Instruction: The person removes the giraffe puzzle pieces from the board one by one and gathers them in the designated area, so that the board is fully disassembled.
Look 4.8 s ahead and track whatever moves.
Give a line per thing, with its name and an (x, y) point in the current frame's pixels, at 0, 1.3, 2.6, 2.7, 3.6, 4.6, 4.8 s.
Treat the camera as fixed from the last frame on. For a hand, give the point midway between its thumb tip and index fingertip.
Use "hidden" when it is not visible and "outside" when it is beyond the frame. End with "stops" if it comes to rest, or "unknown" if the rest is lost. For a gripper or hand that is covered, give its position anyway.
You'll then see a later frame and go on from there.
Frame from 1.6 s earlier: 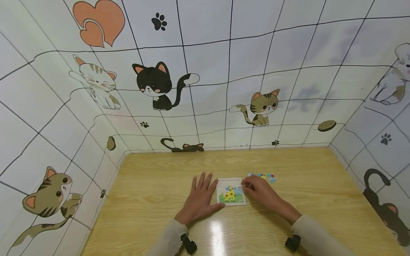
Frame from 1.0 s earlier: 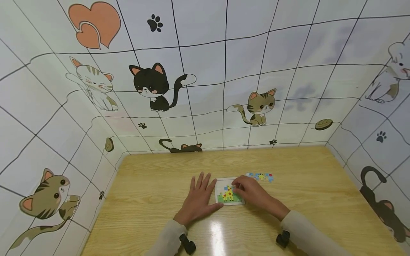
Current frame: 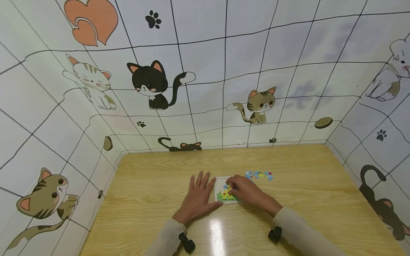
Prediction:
yellow giraffe body puzzle piece: (227, 189) (233, 184) (260, 185) stops
right hand: (230, 188) (237, 180) (264, 179) (264, 179) (264, 181) (262, 180) (258, 183)

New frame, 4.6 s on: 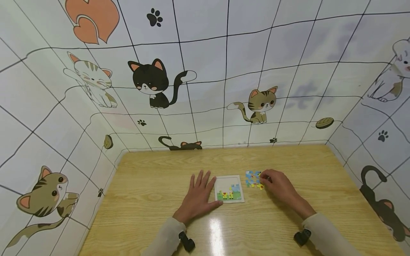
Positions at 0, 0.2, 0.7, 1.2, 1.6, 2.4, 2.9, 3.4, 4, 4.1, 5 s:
light blue puzzle piece: (236, 188) (236, 188) (236, 188) (236, 188) (236, 188) (236, 188) (236, 187) (240, 184) (262, 180) (264, 180) (272, 183)
right hand: (263, 180) (258, 183) (249, 188) (243, 189) (241, 189) (241, 189) (241, 188) (246, 184) (263, 180) (265, 180) (277, 182)

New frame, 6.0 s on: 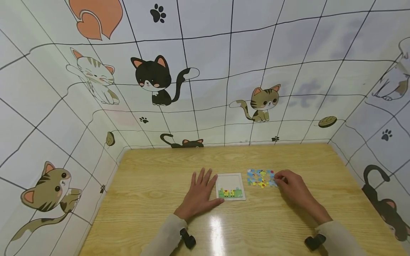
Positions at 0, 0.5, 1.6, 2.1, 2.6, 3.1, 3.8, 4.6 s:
right hand: (278, 180) (262, 182) (236, 191) (229, 194) stops

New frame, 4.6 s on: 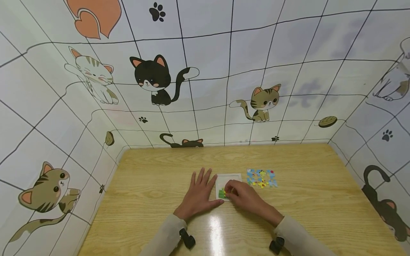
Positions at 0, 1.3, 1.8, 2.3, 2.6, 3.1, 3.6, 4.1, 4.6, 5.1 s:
green corner puzzle piece with red spot: (222, 193) (248, 189) (252, 192) (252, 191) (252, 192) (252, 192) hidden hidden hidden hidden
right hand: (228, 194) (255, 188) (258, 190) (258, 189) (258, 190) (258, 191) (249, 193) (238, 195) (234, 195) (234, 195)

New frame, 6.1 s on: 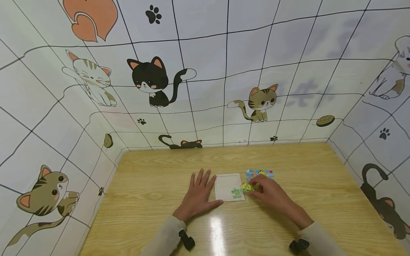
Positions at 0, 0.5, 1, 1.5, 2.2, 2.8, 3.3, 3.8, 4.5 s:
giraffe legs puzzle piece: (247, 188) (258, 187) (262, 189) (262, 191) (261, 191) (260, 191) hidden hidden hidden
right hand: (252, 190) (263, 189) (267, 191) (268, 193) (267, 193) (264, 190) (251, 192) (240, 194) (239, 195)

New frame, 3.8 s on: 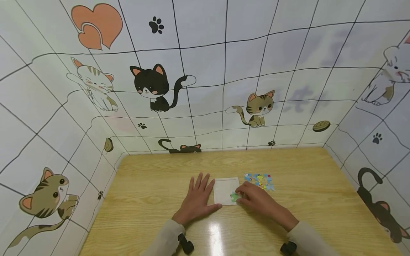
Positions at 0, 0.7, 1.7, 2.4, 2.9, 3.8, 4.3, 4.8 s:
green corner puzzle piece with blue tab: (235, 197) (235, 196) (239, 195) (263, 191) (272, 193) stops
right hand: (239, 197) (237, 198) (243, 193) (265, 188) (273, 189) (275, 193) stops

